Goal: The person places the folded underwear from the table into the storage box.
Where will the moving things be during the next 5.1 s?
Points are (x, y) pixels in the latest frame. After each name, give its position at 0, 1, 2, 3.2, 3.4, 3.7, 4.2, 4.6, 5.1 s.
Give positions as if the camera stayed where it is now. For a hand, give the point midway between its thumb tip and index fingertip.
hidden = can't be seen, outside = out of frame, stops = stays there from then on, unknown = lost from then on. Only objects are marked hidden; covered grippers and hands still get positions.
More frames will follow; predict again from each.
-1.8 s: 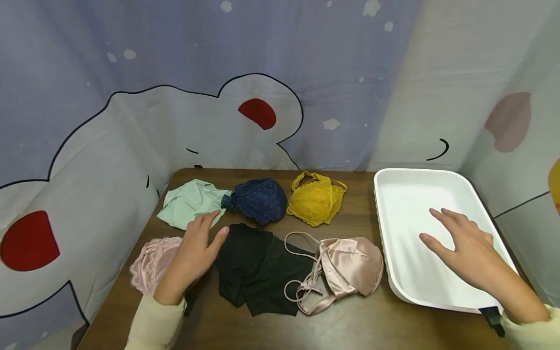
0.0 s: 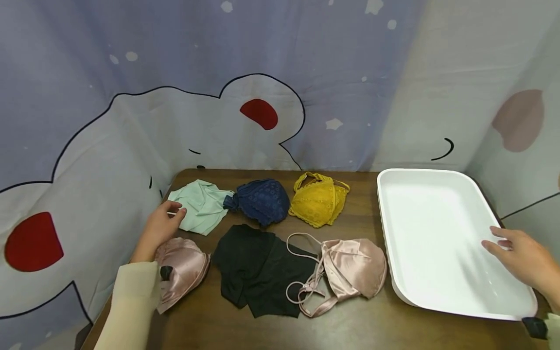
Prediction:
mint green folded underwear: (200, 205) (200, 205) (198, 204) (200, 202) (201, 201) (202, 201) (202, 200) (193, 193) (175, 184)
right hand: (481, 235) (504, 242) (506, 250) stops

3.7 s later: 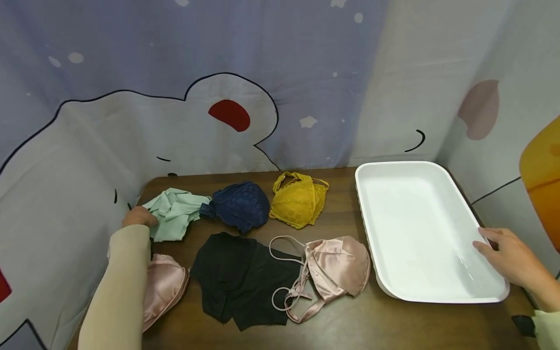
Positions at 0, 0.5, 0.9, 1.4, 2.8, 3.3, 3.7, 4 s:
mint green folded underwear: (174, 213) (174, 212) (162, 205) (140, 197) (182, 169) (208, 168) (242, 165) hidden
left hand: (147, 221) (147, 218) (132, 213) (108, 200) (144, 173) (172, 167) (204, 164) unknown

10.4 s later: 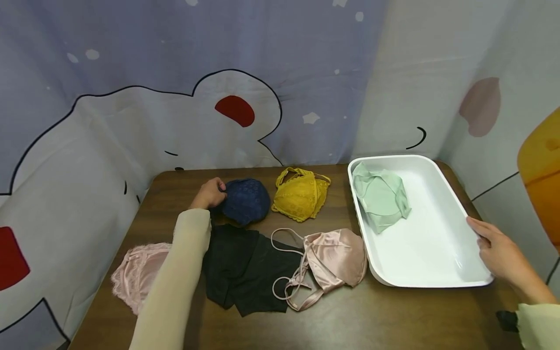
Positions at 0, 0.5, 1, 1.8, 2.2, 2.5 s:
navy blue lace bra: (245, 200) (242, 191) (242, 183) (286, 169) (305, 159) hidden
left hand: (223, 192) (220, 177) (218, 167) (246, 151) (265, 144) unknown

